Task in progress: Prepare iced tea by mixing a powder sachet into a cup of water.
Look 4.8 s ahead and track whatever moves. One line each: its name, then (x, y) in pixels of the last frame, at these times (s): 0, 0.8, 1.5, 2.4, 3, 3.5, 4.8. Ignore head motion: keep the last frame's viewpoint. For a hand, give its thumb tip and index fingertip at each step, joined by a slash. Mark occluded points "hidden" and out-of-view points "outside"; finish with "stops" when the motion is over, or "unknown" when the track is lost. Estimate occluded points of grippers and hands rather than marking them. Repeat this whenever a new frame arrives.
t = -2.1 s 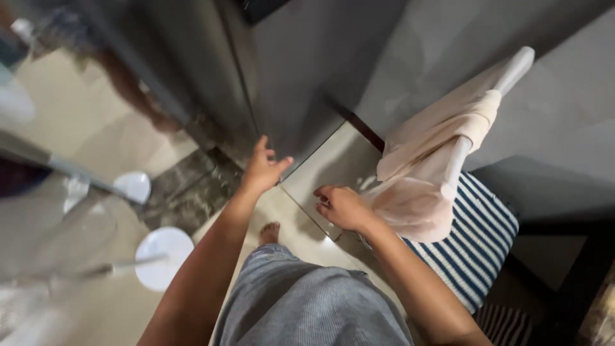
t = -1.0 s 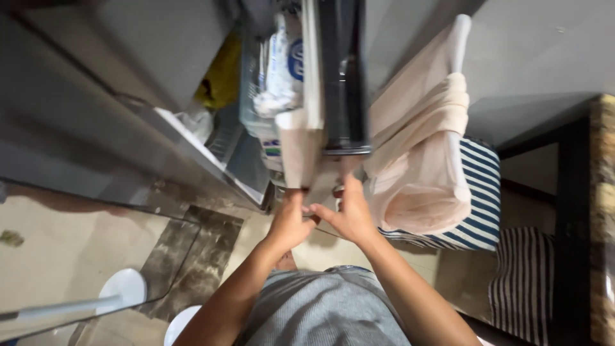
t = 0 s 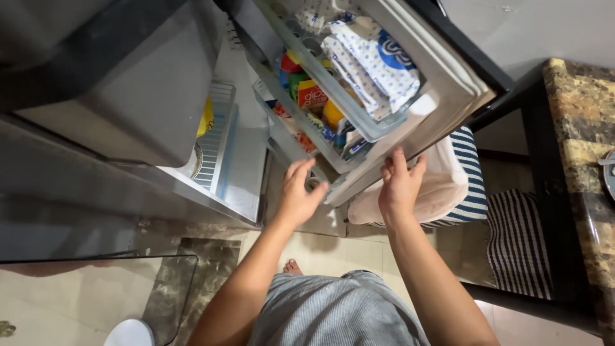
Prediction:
refrigerator door: (370, 101) (378, 104) (243, 157) hidden hidden hidden hidden
Nestea sachet: (322, 129) (301, 135) (323, 252) (472, 306) outside outside outside
Nestea sachet: hidden hidden hidden (400, 285) (493, 344) (521, 300) (578, 256)
left hand: (326, 187)/(312, 161) (289, 135)/(282, 133) (314, 232)/(316, 235) (482, 290)/(477, 277) outside outside outside
right hand: (398, 149)/(408, 145) (395, 164)/(429, 157) (342, 220)/(329, 213) (476, 302)/(470, 284) outside outside outside

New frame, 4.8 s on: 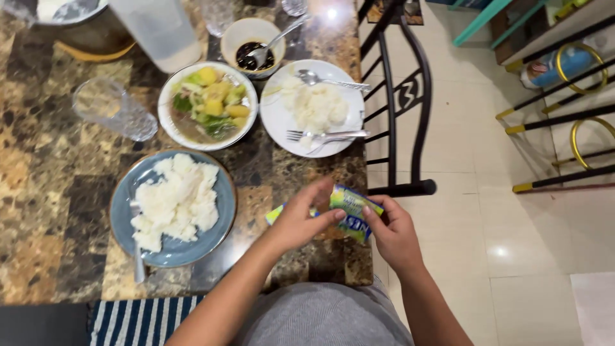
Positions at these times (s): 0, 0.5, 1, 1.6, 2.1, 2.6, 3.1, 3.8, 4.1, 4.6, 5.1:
Nestea sachet: (353, 212) (441, 195) (530, 114) outside outside outside outside outside outside outside outside
Nestea sachet: (279, 214) (289, 180) stops
left hand: (341, 213)/(331, 181) (440, 172)/(435, 183) (533, 100)/(530, 99) outside outside outside outside outside outside outside outside
right hand: (365, 209)/(361, 205) (449, 180)/(448, 184) (529, 110)/(525, 111) outside outside outside outside outside outside outside outside

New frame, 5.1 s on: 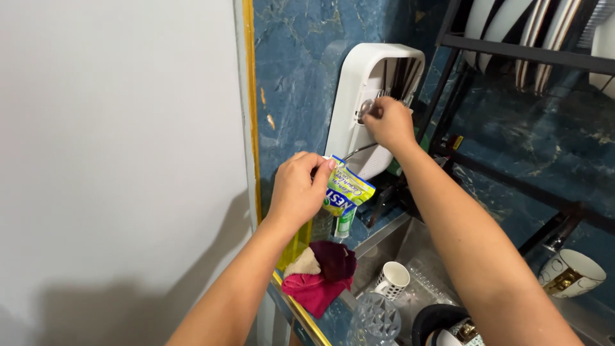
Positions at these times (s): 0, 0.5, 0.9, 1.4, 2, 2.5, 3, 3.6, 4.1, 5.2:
Nestea sachet: (344, 188) (312, 252) outside outside hidden hidden hidden hidden hidden hidden
metal spoon: (367, 111) (365, 155) outside outside hidden hidden hidden hidden hidden hidden
left hand: (331, 162)/(325, 168) (291, 227)/(288, 233) outside outside unknown
right hand: (365, 118)/(372, 109) (362, 161)/(367, 148) outside outside unknown

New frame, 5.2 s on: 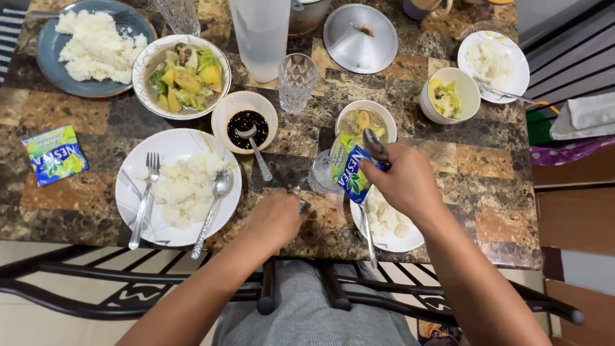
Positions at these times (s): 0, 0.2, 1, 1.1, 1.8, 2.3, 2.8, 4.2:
Nestea sachet: (352, 166) (348, 168) (345, 161) (346, 161) (354, 161) (349, 160) (348, 164) (330, 154)
metal spoon: (378, 151) (365, 148) (375, 162) (376, 163) (397, 162) (397, 152) (380, 154) (375, 159)
left hand: (301, 223)/(289, 212) (308, 202)/(297, 184) (325, 162)/(328, 152) (329, 169)/(335, 152) (338, 172)/(329, 165) (336, 172)/(337, 161) (340, 175)/(328, 166) (335, 175)/(316, 170)
right hand: (363, 165)/(373, 161) (355, 166)/(370, 167) (358, 179)/(370, 173) (359, 178)/(370, 173) (403, 177)/(402, 174) (373, 165)/(372, 158) (360, 177)/(364, 172) (388, 183)/(385, 170)

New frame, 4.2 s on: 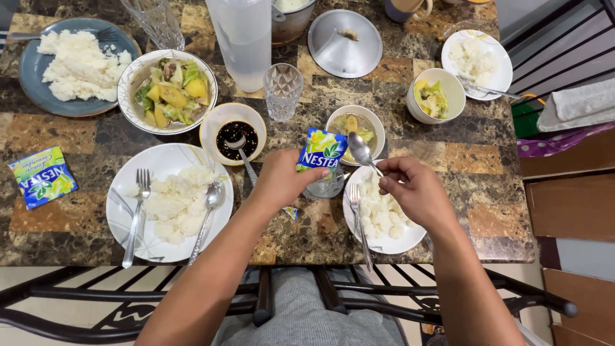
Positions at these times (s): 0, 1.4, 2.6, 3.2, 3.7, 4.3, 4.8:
Nestea sachet: (322, 154) (276, 244) (280, 233) stops
metal spoon: (367, 157) (340, 188) (341, 174) (343, 174) (340, 175) (336, 165) (335, 172)
translucent plastic water bottle: (241, 40) (241, 40) (241, 40) (242, 26) (229, 27) (155, 33) (253, 208)
left hand: (327, 175)/(308, 171) (276, 228)/(276, 225) (263, 59)/(193, 10) (253, 57)/outside (246, 57)/(226, 3) (206, 91)/(132, 1) (272, 243)/(218, 178)
right hand: (380, 180)/(377, 167) (376, 187)/(351, 169) (340, 173)/(339, 158) (341, 180)/(338, 166) (340, 181)/(335, 168) (340, 173)/(337, 163) (341, 175)/(339, 165)

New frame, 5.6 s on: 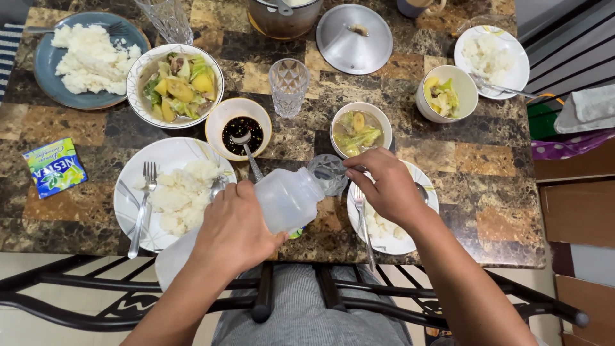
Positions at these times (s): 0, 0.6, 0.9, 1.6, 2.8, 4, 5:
metal spoon: (346, 171) (334, 184) (335, 182) (335, 183) (334, 178) (326, 186) (326, 178)
translucent plastic water bottle: (245, 223) (245, 222) (242, 225) (243, 226) (246, 227) (257, 184) (219, 193)
left hand: (283, 232)/(246, 193) (283, 235)/(247, 196) (285, 236)/(245, 196) (285, 238)/(247, 197) (283, 239)/(249, 199) (274, 218)/(234, 162) (239, 230)/(201, 167)
right hand: (349, 175)/(347, 166) (342, 195)/(334, 186) (340, 193)/(337, 186) (340, 192)/(336, 186) (341, 185)/(337, 179) (333, 189)/(329, 184) (329, 187)/(327, 181)

